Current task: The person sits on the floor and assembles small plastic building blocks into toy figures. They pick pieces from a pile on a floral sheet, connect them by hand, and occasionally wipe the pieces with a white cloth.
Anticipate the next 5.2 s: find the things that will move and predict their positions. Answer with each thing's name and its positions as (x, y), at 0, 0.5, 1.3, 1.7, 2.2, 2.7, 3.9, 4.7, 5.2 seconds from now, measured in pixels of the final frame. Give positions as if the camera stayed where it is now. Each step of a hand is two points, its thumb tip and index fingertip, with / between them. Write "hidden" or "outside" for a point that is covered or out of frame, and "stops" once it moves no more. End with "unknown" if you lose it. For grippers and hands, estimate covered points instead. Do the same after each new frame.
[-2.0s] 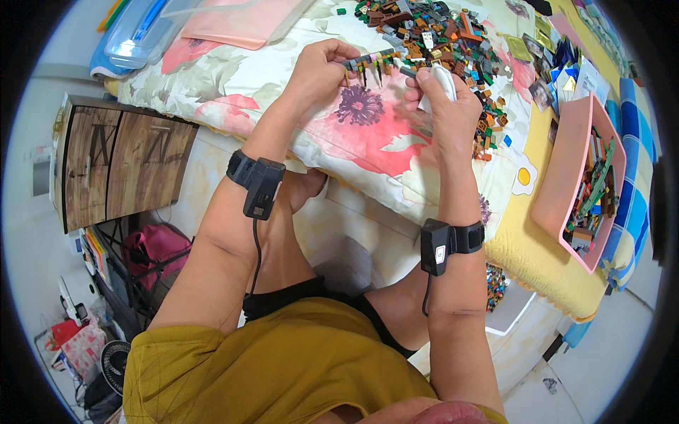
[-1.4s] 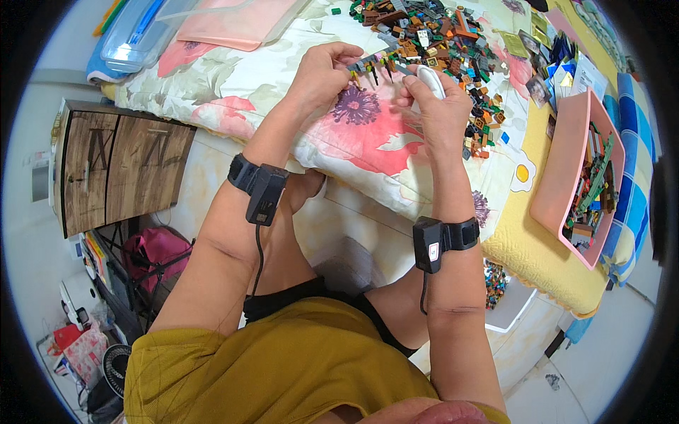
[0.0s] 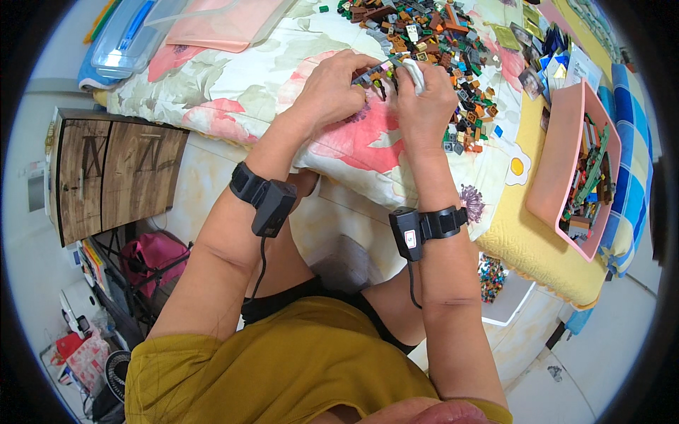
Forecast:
long multicolored block assembly: (378, 73) (389, 72) (394, 72) (392, 66) (394, 66) (400, 71) (418, 85) (397, 84) (327, 58)
white cloth: (414, 75) (418, 76) (422, 74) (432, 73) (442, 78) (450, 85) (464, 92) (486, 95) (468, 94)
left hand: (355, 86)/(374, 64) (384, 76)/(390, 59) (387, 75)/(391, 60) (403, 78)/(396, 52) (408, 78)/(398, 53) (415, 86)/(408, 59) (432, 96)/(435, 69) (399, 44)/(411, 68) (335, 34)/(339, 48)
right hand: (403, 71)/(411, 69) (411, 71)/(418, 69) (414, 70)/(421, 68) (414, 70)/(415, 68) (421, 69)/(420, 66) (428, 78)/(430, 72) (437, 92)/(438, 71) (472, 76)/(459, 80) (451, 82)/(445, 90)

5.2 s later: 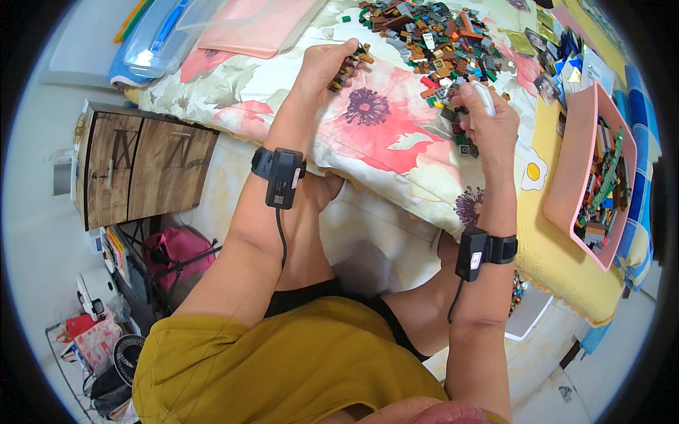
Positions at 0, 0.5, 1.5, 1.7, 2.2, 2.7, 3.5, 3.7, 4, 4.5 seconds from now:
long multicolored block assembly: (350, 66) (342, 68) (323, 44) (317, 42) (314, 42) (354, 33) (577, 132) (626, 206) (620, 188) hidden
white cloth: (483, 99) (503, 104) (510, 111) (510, 114) (521, 120) (477, 102) (589, 168) (620, 238) (614, 219) (588, 163)
left hand: (357, 43)/(361, 56) (319, 39)/(321, 43) (316, 61)/(306, 59) (310, 59)/(302, 60) (303, 57)/(295, 52) (343, 53)/(343, 48) (455, 94)/(455, 79) (463, 101)/(466, 95) (461, 106)/(464, 103) (423, 51)/(429, 49)
right hand: (465, 87)/(461, 95) (486, 89)/(481, 94) (499, 102)/(505, 105) (499, 104)/(504, 103) (510, 114)/(515, 111) (463, 95)/(473, 87) (585, 149)/(579, 151) (625, 215)/(616, 216) (612, 206)/(612, 214) (578, 145)/(581, 147)

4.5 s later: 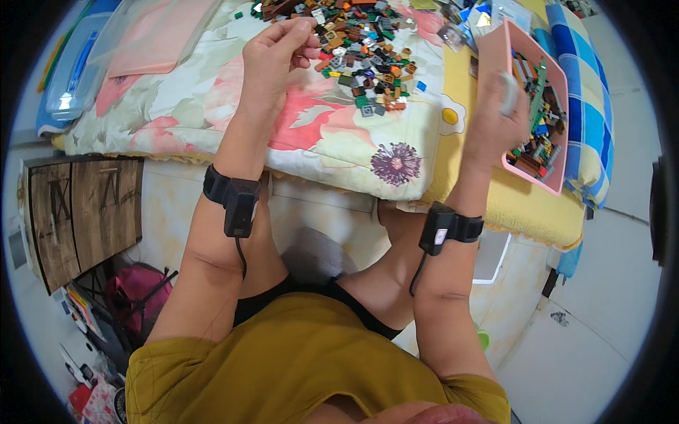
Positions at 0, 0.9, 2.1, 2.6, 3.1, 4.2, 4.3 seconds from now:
white cloth: (507, 93) (410, 48) (358, 69) (507, 78) (468, 67) (408, 61) (406, 61)
brown rounded studded plate: hidden hidden (281, 1) (275, 1) (270, 2) (383, 56) (383, 56)
left hand: (306, 25)/(315, 23) (354, 33)/(359, 34) (340, 52)/(353, 54) (310, 22)/(303, 12) (288, 16)/(282, 11) (374, 62)/(374, 52) (373, 62)/(374, 52)
right hand: (492, 78)/(497, 81) (390, 41)/(392, 47) (352, 60)/(351, 48) (508, 67)/(501, 48) (477, 57)/(465, 37) (422, 36)/(407, 39) (420, 37)/(406, 40)

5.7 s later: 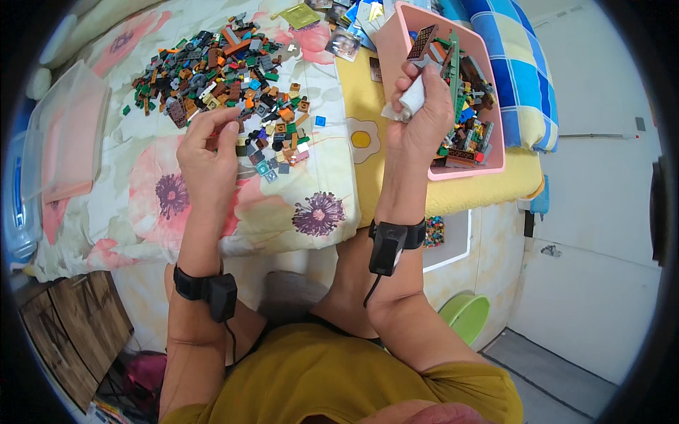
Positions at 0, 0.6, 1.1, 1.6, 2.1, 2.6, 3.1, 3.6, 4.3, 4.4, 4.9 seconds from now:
white cloth: (410, 99) (443, 95) (364, 101) (279, 118) (252, 116) (272, 109) (264, 137) (263, 120) (430, 86) (426, 86) (368, 76)
small brown block piece: hidden hidden hidden (192, 110) (237, 113) (253, 113) (235, 117) hidden hidden hidden hidden
left hand: (232, 126)/(236, 112) (200, 115)/(202, 103) (198, 130)/(194, 119) (191, 123)/(186, 105) (238, 127)/(235, 102) (242, 127)/(245, 105) (225, 119)/(231, 97) (243, 121)/(246, 96) (218, 116)/(221, 105) (210, 115)/(212, 104) (145, 123)/(132, 107)
right hand: (437, 68)/(430, 70) (459, 62)/(446, 55) (268, 92)/(279, 104) (277, 74)/(261, 98) (248, 106)/(246, 96) (264, 87)/(258, 93) (242, 123)/(242, 113) (252, 121)/(257, 101) (440, 73)/(448, 73) (438, 72)/(450, 73) (369, 57)/(377, 49)

